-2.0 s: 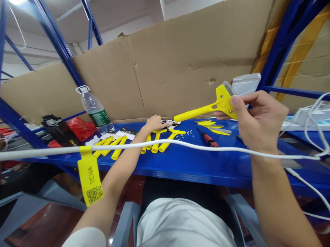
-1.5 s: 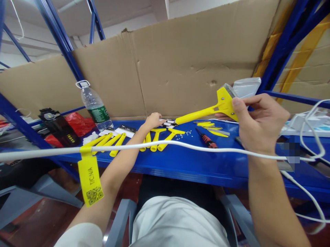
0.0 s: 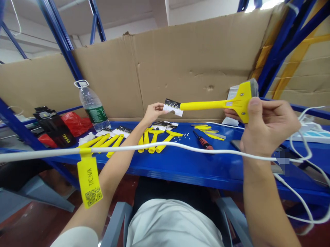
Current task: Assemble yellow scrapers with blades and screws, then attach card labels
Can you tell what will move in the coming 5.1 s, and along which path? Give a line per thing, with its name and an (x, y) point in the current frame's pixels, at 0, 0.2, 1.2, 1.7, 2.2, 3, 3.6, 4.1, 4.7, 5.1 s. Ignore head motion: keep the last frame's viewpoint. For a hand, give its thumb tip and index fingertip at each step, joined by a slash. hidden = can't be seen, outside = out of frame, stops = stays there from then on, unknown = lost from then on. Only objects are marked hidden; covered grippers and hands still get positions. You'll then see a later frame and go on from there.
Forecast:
yellow scraper with blade: (221, 105) (225, 102) (206, 112) (198, 119) (189, 135) (182, 132) (190, 130) (182, 130) (178, 147) (185, 144)
black and white card label: (173, 107) (175, 107) (183, 114) (184, 120) (201, 123) (183, 110) (195, 112) (183, 113) (179, 126) (190, 123)
left hand: (169, 113)/(166, 107) (169, 113)/(167, 112) (174, 117)/(172, 116) (180, 120)/(176, 117) (193, 124)/(183, 122) (179, 113)/(170, 118) (206, 144)/(178, 119) (192, 138)/(186, 126) (178, 145)/(192, 146) (193, 157)/(181, 137)
right hand: (252, 98)/(252, 108) (257, 98)/(257, 107) (228, 104)/(233, 110) (217, 108)/(224, 110) (200, 123)/(206, 115) (189, 129)/(189, 117) (197, 117)/(207, 110) (189, 126)/(193, 114) (187, 127)/(191, 117) (196, 121)/(199, 116)

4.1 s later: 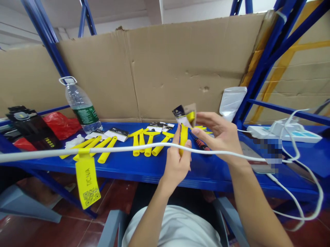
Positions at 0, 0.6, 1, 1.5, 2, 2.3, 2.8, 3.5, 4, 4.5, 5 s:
yellow scraper with blade: (184, 135) (187, 153) (190, 149) (181, 174) (171, 172) (152, 144) (102, 133) (102, 145) (106, 153) stops
black and white card label: (184, 115) (183, 129) (192, 126) (181, 145) (177, 148) (175, 116) (114, 113) (112, 135) (117, 137) stops
yellow scraper handle: (142, 141) (142, 141) (142, 141) (142, 141) (142, 141) (142, 141) (142, 141) (142, 141) (142, 141) (141, 136) (140, 132)
left hand: (191, 141)/(184, 127) (176, 148)/(191, 149) (193, 161)/(179, 140) (180, 153)/(179, 163) (180, 160)/(181, 164) (173, 160)/(166, 147) (121, 152)/(119, 148) (122, 152)/(123, 151) (123, 152)/(124, 149) (136, 154)/(137, 148) (136, 153)/(134, 147)
right hand: (189, 129)/(192, 116) (186, 130)/(190, 119) (195, 124)/(198, 117) (177, 144)/(176, 130) (180, 142)/(183, 147) (180, 108)/(184, 115) (117, 107)/(123, 112) (117, 129)/(123, 132) (153, 133)/(151, 132) unknown

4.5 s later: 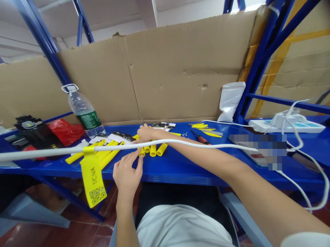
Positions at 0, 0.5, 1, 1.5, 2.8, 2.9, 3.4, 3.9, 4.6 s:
yellow scraper handle: (144, 138) (143, 134) (158, 131) (159, 145) (151, 147) (152, 147) (152, 147) (151, 148) (169, 162)
metal scraper blade: hidden hidden hidden hidden hidden hidden hidden (210, 133) (194, 111)
left hand: (140, 155)/(141, 149) (140, 154)/(138, 148) (142, 152)/(138, 148) (161, 158)/(156, 151) (154, 161)/(154, 154) (155, 161)/(155, 155) (156, 161)/(154, 154) (153, 160)/(157, 156) (168, 161)/(176, 150)

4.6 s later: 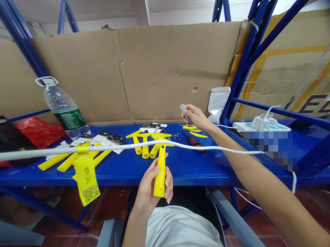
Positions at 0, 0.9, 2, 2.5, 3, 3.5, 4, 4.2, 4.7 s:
yellow scraper handle: (161, 165) (162, 173) (159, 173) stops
metal scraper blade: (186, 113) (158, 140) (160, 141) stops
yellow clamp plate: hidden hidden hidden (200, 135) (198, 133) (188, 109) (186, 113) (183, 113) (177, 119)
left hand: (160, 163)/(168, 152) (160, 169)/(168, 151) (157, 168)/(167, 150) stops
right hand: (180, 108)/(183, 111) (159, 143)/(163, 141) (164, 125)/(166, 133) (194, 139)/(198, 135) (192, 133)/(193, 131) (185, 106)/(189, 106) (181, 110)/(189, 109) (177, 115)/(183, 117) (173, 119)/(176, 123)

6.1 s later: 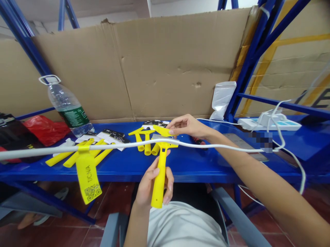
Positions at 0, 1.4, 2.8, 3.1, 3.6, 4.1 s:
yellow scraper handle: (161, 170) (162, 171) (172, 150) (175, 151) (176, 151) (173, 152)
metal scraper blade: (164, 137) hidden (165, 121) stops
yellow clamp plate: (162, 130) (166, 143) (167, 127) (167, 128) (169, 129) (166, 127)
left hand: (158, 165)/(168, 147) (159, 165)/(167, 148) (174, 124)/(175, 133) (172, 126)/(174, 134) (176, 126)/(176, 136) (170, 125)/(177, 142)
right hand: (169, 134)/(167, 131) (166, 140)/(168, 142) (172, 120)/(173, 123) (175, 119)/(171, 122) (176, 120)/(170, 123) (180, 117)/(170, 122)

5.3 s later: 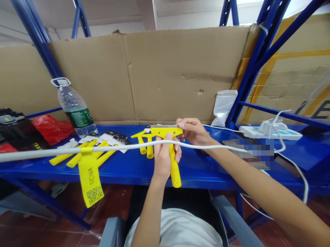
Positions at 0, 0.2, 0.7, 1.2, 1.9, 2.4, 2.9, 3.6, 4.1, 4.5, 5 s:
yellow scraper handle: (173, 154) (173, 155) (172, 154) (166, 153) (167, 154) stops
metal scraper blade: (165, 126) (165, 126) (165, 126) (157, 125) (160, 125) stops
yellow clamp plate: (167, 132) (167, 132) (167, 132) (158, 131) (160, 130) stops
small screw: hidden hidden hidden hidden hidden (183, 137) (181, 118) (172, 131) stops
left hand: (175, 130)/(171, 141) (175, 130)/(171, 141) (175, 130)/(171, 141) (165, 130)/(162, 140) (167, 130)/(164, 141) (167, 130)/(164, 141) (167, 128)/(165, 140) (172, 128)/(168, 137) stops
right hand: (179, 125)/(180, 130) (179, 126)/(183, 131) (179, 127)/(183, 131) (179, 127)/(178, 126) (187, 141)/(186, 143) (186, 142)/(186, 143) (179, 118)/(182, 119) (171, 132)/(174, 131) (172, 135)/(176, 133) stops

